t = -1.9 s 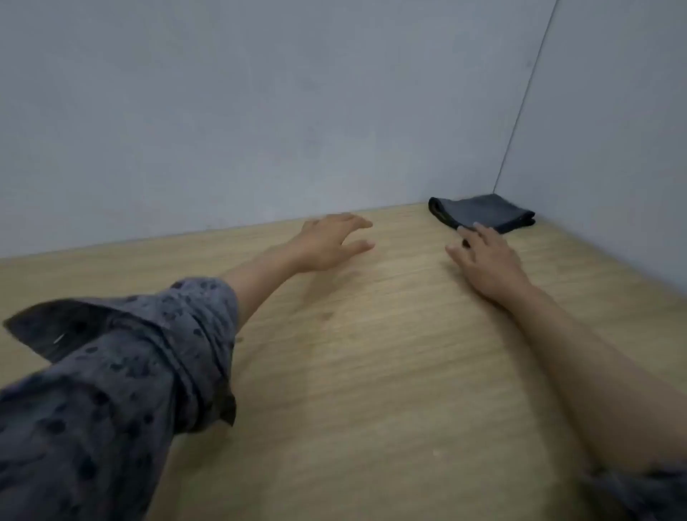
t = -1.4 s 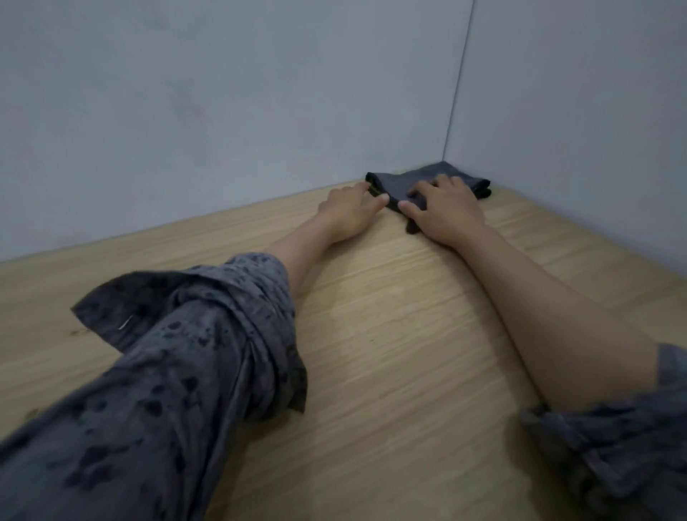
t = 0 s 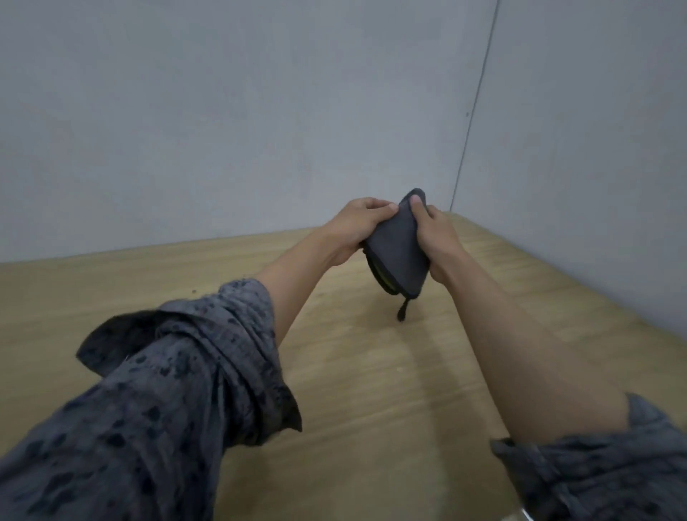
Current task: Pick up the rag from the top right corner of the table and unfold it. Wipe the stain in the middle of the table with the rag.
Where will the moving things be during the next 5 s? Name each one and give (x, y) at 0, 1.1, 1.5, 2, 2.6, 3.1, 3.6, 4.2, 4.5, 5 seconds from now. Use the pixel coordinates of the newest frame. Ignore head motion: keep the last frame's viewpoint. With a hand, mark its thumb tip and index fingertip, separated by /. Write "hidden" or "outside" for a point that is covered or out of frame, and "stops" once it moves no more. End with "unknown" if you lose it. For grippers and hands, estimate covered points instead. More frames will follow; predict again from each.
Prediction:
dark gray rag: (398, 247) (409, 295) (353, 304) (363, 304) (349, 324) (327, 328) (338, 306) (392, 279) (386, 313) (357, 295)
left hand: (396, 204)/(400, 210) (310, 418)/(338, 358) (311, 417)/(336, 357) (218, 369)/(190, 291) (206, 383)/(165, 313) (207, 379)/(163, 314) (209, 378)/(166, 315) (206, 379)/(166, 314) (213, 367)/(170, 299) (319, 415)/(312, 329)
right hand: (412, 195)/(400, 215) (373, 276)/(378, 266) (317, 298)/(309, 286) (323, 287)/(326, 271) (310, 309)/(299, 296) (279, 315)/(273, 296) (303, 288)/(303, 274) (399, 244)/(401, 226) (356, 288)/(364, 271) (324, 280)/(318, 269)

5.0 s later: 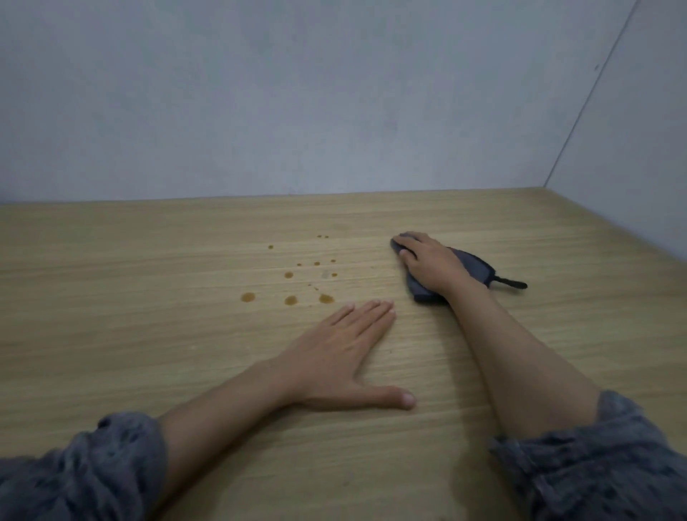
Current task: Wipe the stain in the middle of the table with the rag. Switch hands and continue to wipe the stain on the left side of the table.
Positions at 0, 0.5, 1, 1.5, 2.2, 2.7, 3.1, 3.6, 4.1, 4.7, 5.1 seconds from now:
dark gray rag: (442, 271) (452, 315) (414, 320) (494, 299) (282, 255) (279, 289) (305, 299) (312, 270) (261, 305) (256, 258) (291, 247)
left hand: (410, 399)/(399, 303) (404, 403)/(389, 301) (363, 407)/(363, 322) (367, 403)/(369, 325) (288, 220)/(264, 202) (298, 256)/(301, 248) (331, 308)/(345, 277) (340, 263)/(339, 241) (290, 299)/(301, 273) (281, 245)/(267, 229) (317, 237)/(314, 223)
right hand: (404, 250)/(395, 237) (406, 294)/(399, 266) (363, 301)/(351, 286) (462, 270)/(491, 266) (301, 201)/(270, 219) (378, 265)/(388, 266) (382, 266)/(387, 257) (374, 263)/(389, 251) (369, 264)/(389, 249) (371, 262)/(388, 247) (368, 260)/(386, 242)

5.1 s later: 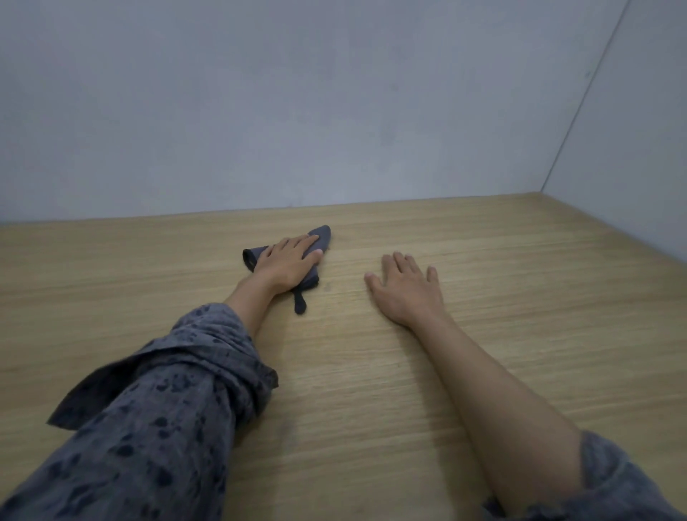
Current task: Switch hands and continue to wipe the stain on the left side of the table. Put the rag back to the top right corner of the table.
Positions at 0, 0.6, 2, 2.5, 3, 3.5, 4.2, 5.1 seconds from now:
dark gray rag: (292, 260) (307, 277) (321, 269) (381, 330) (371, 257) (459, 263) (552, 166) (534, 223)
left hand: (318, 250)/(314, 236) (331, 269)/(341, 261) (346, 248)/(338, 237) (418, 328)/(426, 314) (379, 204)/(361, 205) (454, 202)/(439, 214) (542, 150)/(532, 143) (525, 216)/(521, 218)
right hand: (370, 272)/(388, 252) (370, 272)/(388, 253) (468, 275)/(474, 269) (486, 277)/(497, 281) (396, 225)/(378, 245) (471, 241)/(455, 226) (580, 144)/(580, 141) (546, 213)/(547, 220)

